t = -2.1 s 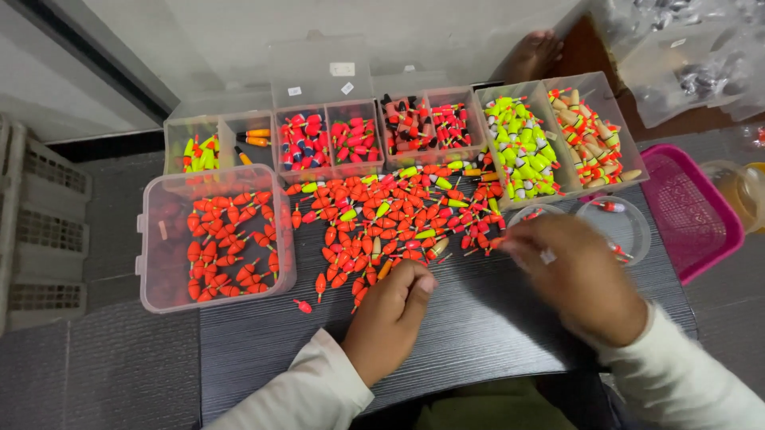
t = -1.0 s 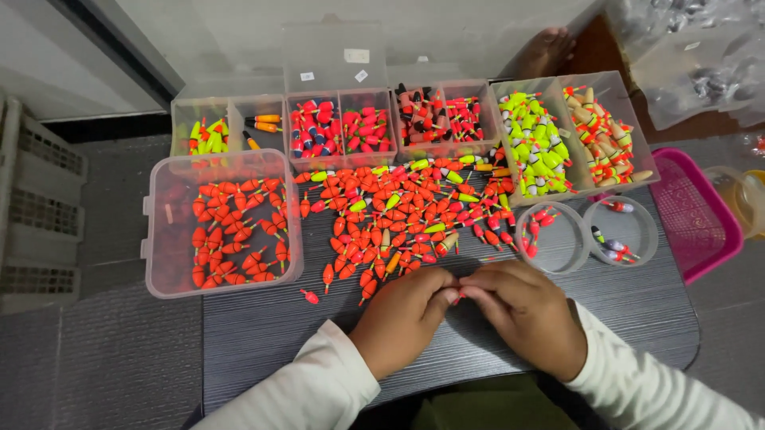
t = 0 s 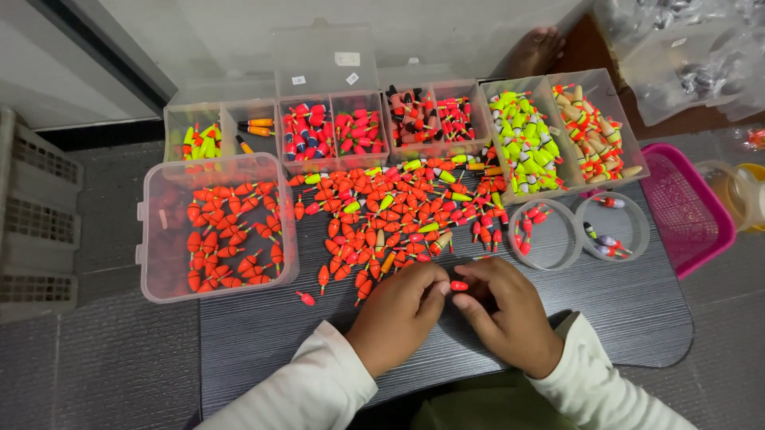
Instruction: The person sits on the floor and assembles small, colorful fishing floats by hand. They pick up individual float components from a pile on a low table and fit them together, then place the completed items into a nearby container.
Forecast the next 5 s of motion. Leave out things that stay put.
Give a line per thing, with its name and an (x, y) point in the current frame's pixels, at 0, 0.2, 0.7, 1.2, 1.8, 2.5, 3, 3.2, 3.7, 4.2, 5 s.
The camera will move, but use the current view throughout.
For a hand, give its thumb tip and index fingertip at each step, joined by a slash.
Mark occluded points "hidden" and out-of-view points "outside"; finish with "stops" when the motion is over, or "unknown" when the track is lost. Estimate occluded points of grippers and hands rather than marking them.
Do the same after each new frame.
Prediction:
pink-red fishing float: (459, 285) (459, 286) (461, 284) (460, 283) (458, 290) (455, 287) (455, 288) (454, 288) hidden hidden (549, 241)
left hand: (445, 287)/(440, 297) (447, 287)/(445, 296) (450, 288)/(446, 297) (448, 286)/(439, 302) (446, 287)/(440, 302) (442, 285)/(439, 296) (442, 285)/(438, 296) (442, 285)/(439, 296) (436, 275)/(438, 285) (438, 278)/(440, 277) (456, 292)/(453, 279)
right hand: (457, 297)/(456, 272) (459, 293)/(457, 285) (462, 289)/(458, 292) (455, 297)/(458, 271) (457, 296)/(455, 288) (455, 296)/(453, 285) (457, 299)/(453, 284) (454, 298)/(455, 286) (542, 242)/(562, 224) (497, 247)/(503, 238) (479, 286)/(480, 271)

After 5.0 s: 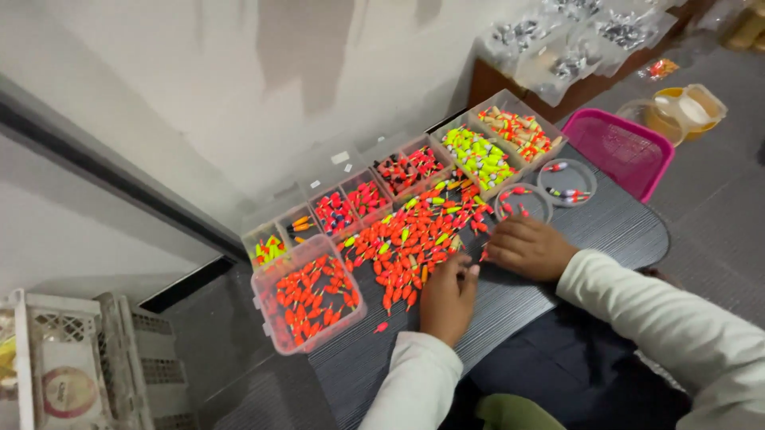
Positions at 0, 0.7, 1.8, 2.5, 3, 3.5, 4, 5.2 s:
orange fishing float: hidden hidden hidden hidden hidden hidden (489, 236) (548, 235)
left hand: (474, 267)/(470, 262) (472, 263)/(475, 268) (473, 267)/(478, 268) (471, 267)/(476, 271) (469, 267)/(473, 269) (472, 270)/(475, 274) (469, 267)/(471, 261) (459, 272)/(468, 274)
right hand: (488, 257)/(484, 248) (481, 263)/(476, 254) (479, 267)/(475, 257) (479, 269)/(477, 262) (480, 272)/(474, 260) (478, 269)/(475, 263) (489, 249)/(491, 242) (469, 278)/(466, 272)

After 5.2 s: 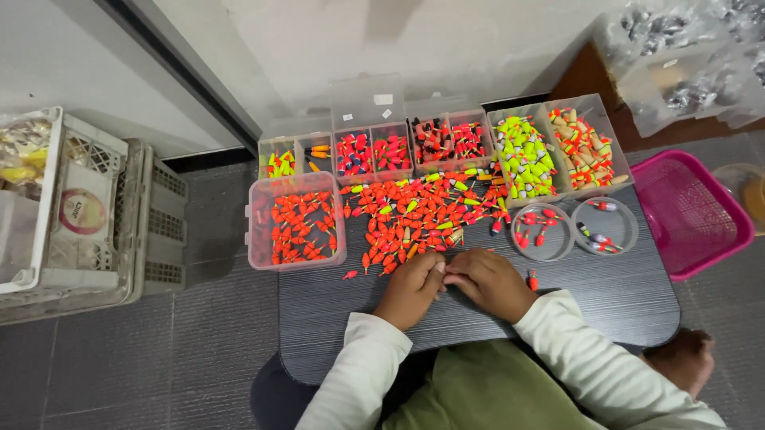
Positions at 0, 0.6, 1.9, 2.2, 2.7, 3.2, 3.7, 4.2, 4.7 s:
orange fishing float: (532, 282) (566, 264) stops
left hand: (439, 267)/(447, 272) (441, 265)/(445, 270) (440, 264)/(446, 269) (440, 265)/(445, 270) (437, 263)/(445, 271) (439, 264)/(445, 271) (444, 264)/(450, 269) (418, 262)/(424, 270) (421, 253)/(423, 245)
right hand: (445, 277)/(445, 270) (451, 265)/(447, 257) (449, 266)/(446, 254) (450, 267)/(449, 263) (450, 271)/(447, 255) (451, 266)/(447, 259) (456, 266)/(459, 258) (441, 244)/(440, 238) (433, 252)/(433, 241)

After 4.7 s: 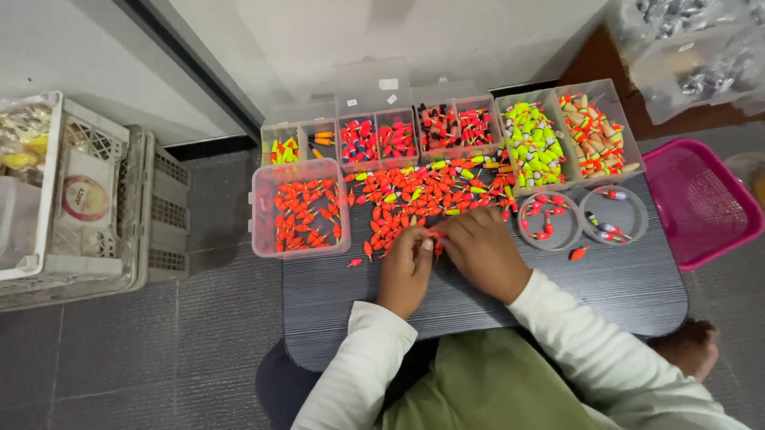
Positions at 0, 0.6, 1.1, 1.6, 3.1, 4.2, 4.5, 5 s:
pink-red fishing float: (435, 235) (448, 259) (447, 260) (445, 263) (447, 263) (448, 264) (532, 229) hidden
left hand: (427, 241)/(429, 233) (440, 265)/(442, 267) (437, 261)/(440, 268) (438, 263)/(442, 271) (437, 261)/(438, 268) (440, 263)/(443, 266) (449, 268)/(448, 263) (446, 267)/(447, 263)
right hand: (439, 240)/(440, 229) (453, 265)/(448, 251) (449, 266)/(446, 256) (449, 264)/(447, 262) (445, 268)/(443, 258) (447, 268)/(444, 260) (528, 236)/(537, 227) (481, 204)/(481, 202)

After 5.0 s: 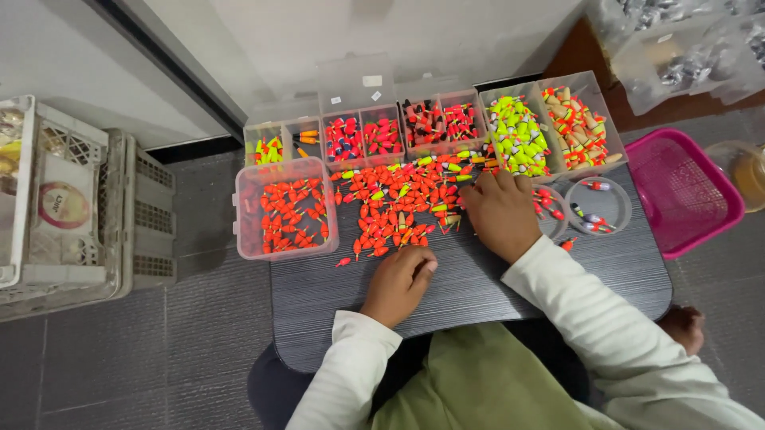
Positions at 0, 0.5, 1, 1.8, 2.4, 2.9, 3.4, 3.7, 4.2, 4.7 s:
right hand: (467, 199)/(468, 196) (456, 204)/(464, 197) (436, 261)/(431, 257) (438, 255)/(434, 259) stops

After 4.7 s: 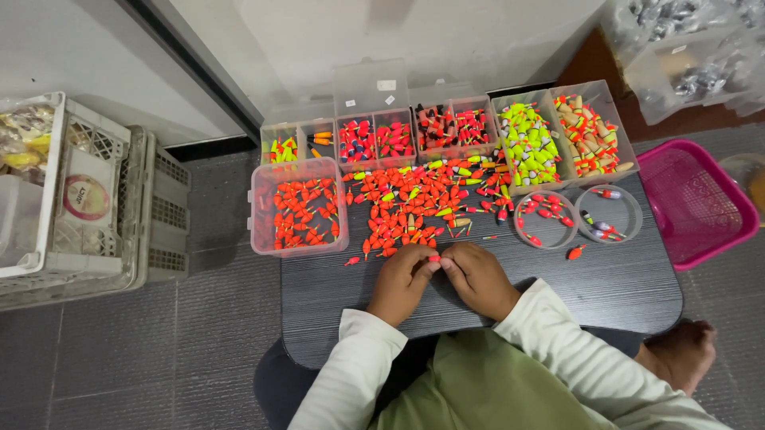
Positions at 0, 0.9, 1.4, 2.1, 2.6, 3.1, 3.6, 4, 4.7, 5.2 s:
pink-red fishing float: (353, 260) (353, 260) (361, 257) (444, 274) (436, 277) stops
orange fishing float: (575, 252) (504, 257) (472, 260) (455, 237) stops
left hand: (439, 260)/(437, 256) (352, 264)/(338, 251) (354, 265)/(352, 264) (437, 278)/(436, 274) (428, 279)/(431, 275) (424, 277)/(425, 277) stops
right hand: (444, 260)/(441, 266) (571, 251)/(591, 233) (500, 253)/(505, 238) (470, 277)/(467, 256) (437, 275)/(438, 269) (432, 277)/(430, 269) stops

